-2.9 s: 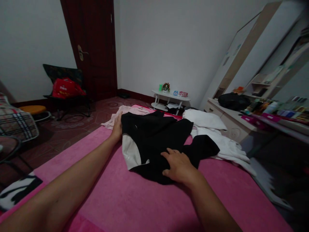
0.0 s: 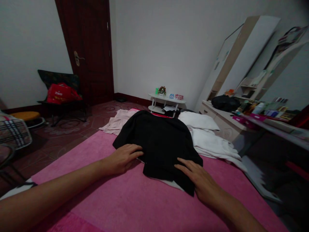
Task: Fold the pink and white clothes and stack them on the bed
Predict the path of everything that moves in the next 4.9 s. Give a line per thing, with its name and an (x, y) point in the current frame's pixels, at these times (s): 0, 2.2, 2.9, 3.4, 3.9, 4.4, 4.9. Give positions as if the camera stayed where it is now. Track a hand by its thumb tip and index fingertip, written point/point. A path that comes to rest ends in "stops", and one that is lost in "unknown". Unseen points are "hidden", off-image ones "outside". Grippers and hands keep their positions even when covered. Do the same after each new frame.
black long-sleeved shirt: (158, 145) (155, 170) (152, 163) (154, 161) (152, 164) (155, 165) (155, 165)
left hand: (136, 160)/(145, 155) (162, 161)/(162, 149) (144, 120)/(141, 115) (146, 129)/(151, 117) (118, 142)/(123, 134) (108, 127)/(112, 122) (106, 178)/(123, 174)
right hand: (198, 183)/(175, 166) (221, 144)/(217, 143) (177, 132)/(177, 131) (175, 133)/(178, 124) (198, 171)/(187, 166) (194, 175)/(184, 168) (192, 186)/(182, 183)

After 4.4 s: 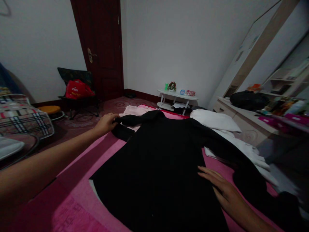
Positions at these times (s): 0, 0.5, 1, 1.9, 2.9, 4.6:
black long-sleeved shirt: (164, 168) (166, 169) (165, 178) (169, 167) (168, 167) (164, 187)
left hand: (117, 124)/(121, 119) (113, 179)/(130, 176) (105, 216)/(130, 197) (167, 130)/(162, 125) (167, 131)/(163, 126) (163, 182)/(178, 179)
right hand: (211, 184)/(197, 175) (209, 197)/(196, 192) outside/(215, 212) (192, 133)/(192, 130) (184, 135)/(187, 132) (198, 133)/(188, 130)

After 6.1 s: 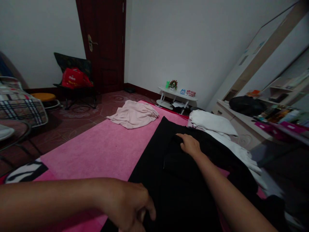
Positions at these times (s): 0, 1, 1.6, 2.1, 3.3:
black long-sleeved shirt: (176, 180) (169, 164) (166, 183) (168, 189) (176, 168)
left hand: outside (162, 145)/(164, 131) (164, 148)/(164, 138) (164, 149)/(166, 140) (168, 140)/(168, 140)

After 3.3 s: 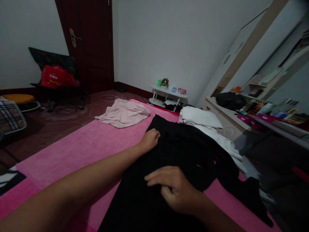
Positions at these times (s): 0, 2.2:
black long-sleeved shirt: (167, 162) (165, 169)
left hand: (159, 137)/(160, 137) (169, 130)/(168, 125)

